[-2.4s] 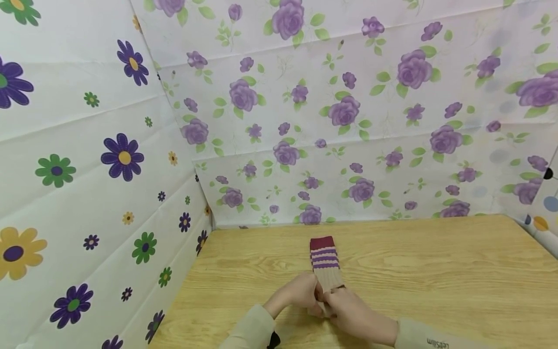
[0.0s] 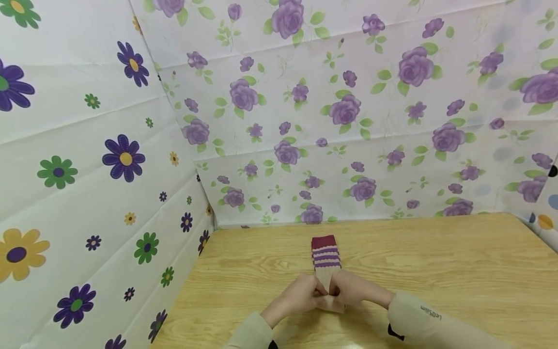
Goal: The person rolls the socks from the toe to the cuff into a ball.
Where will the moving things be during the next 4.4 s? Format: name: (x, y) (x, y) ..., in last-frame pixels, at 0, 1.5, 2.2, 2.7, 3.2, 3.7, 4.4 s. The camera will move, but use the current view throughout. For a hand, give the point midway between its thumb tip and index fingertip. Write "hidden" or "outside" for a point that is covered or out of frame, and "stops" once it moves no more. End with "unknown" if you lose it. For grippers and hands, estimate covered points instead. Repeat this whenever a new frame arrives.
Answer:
left hand: (323, 296) (323, 289) (324, 285) (324, 284) (321, 292) (325, 290) (323, 286)
right hand: (332, 300) (330, 295) (331, 293) (329, 286) (334, 283) (334, 286) (329, 288)

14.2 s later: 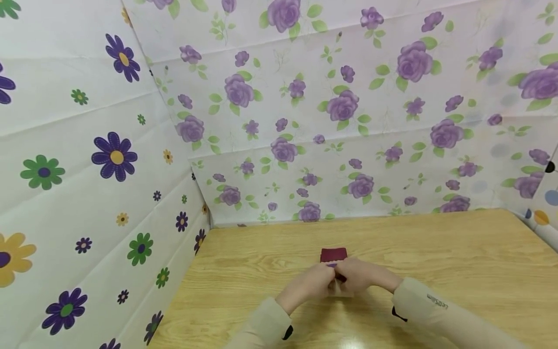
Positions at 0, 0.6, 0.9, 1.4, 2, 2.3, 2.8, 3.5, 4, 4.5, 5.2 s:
left hand: (329, 284) (323, 278) (322, 279) (324, 279) (326, 275) (325, 274) (326, 273) (321, 267) (326, 276) (327, 275) (327, 268)
right hand: (339, 280) (338, 278) (337, 278) (334, 280) (334, 277) (333, 274) (336, 275) (342, 272) (333, 269) (335, 269) (339, 272)

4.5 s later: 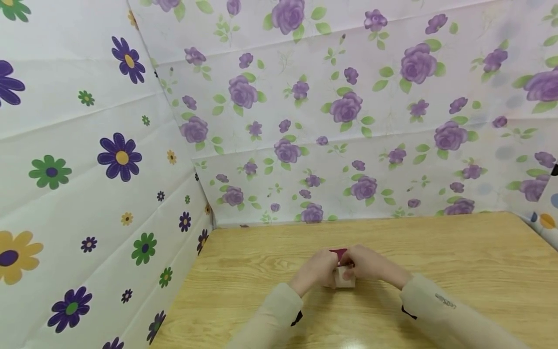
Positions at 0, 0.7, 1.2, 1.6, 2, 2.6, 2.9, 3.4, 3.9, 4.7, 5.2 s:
beige socks with purple stripes and maroon cuffs: (342, 270) (337, 267) (338, 266) (342, 265) (344, 272) (345, 272) (341, 268) (342, 265) stops
left hand: (329, 277) (330, 269) (332, 268) (332, 265) (336, 271) (339, 268) (339, 268) (339, 261) (335, 263) (335, 260) (333, 265)
right hand: (337, 271) (341, 273) (340, 268) (341, 265) (344, 269) (343, 263) (344, 271) (344, 264) (339, 260) stops

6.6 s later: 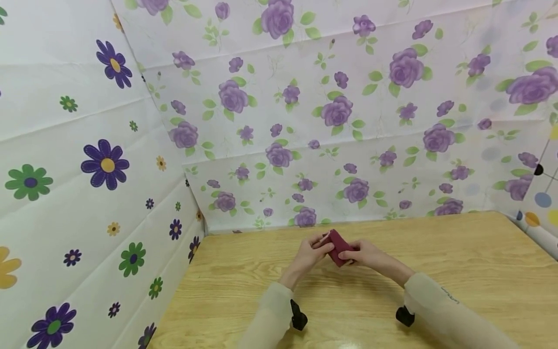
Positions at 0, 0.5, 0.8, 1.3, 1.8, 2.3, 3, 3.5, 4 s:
left hand: (328, 237) (331, 238) (330, 242) (331, 244) (331, 245) (334, 242) (328, 238) (330, 238) (339, 253)
right hand: (333, 251) (331, 247) (333, 243) (335, 245) (335, 244) (334, 241) (342, 232) (347, 228) (340, 230)

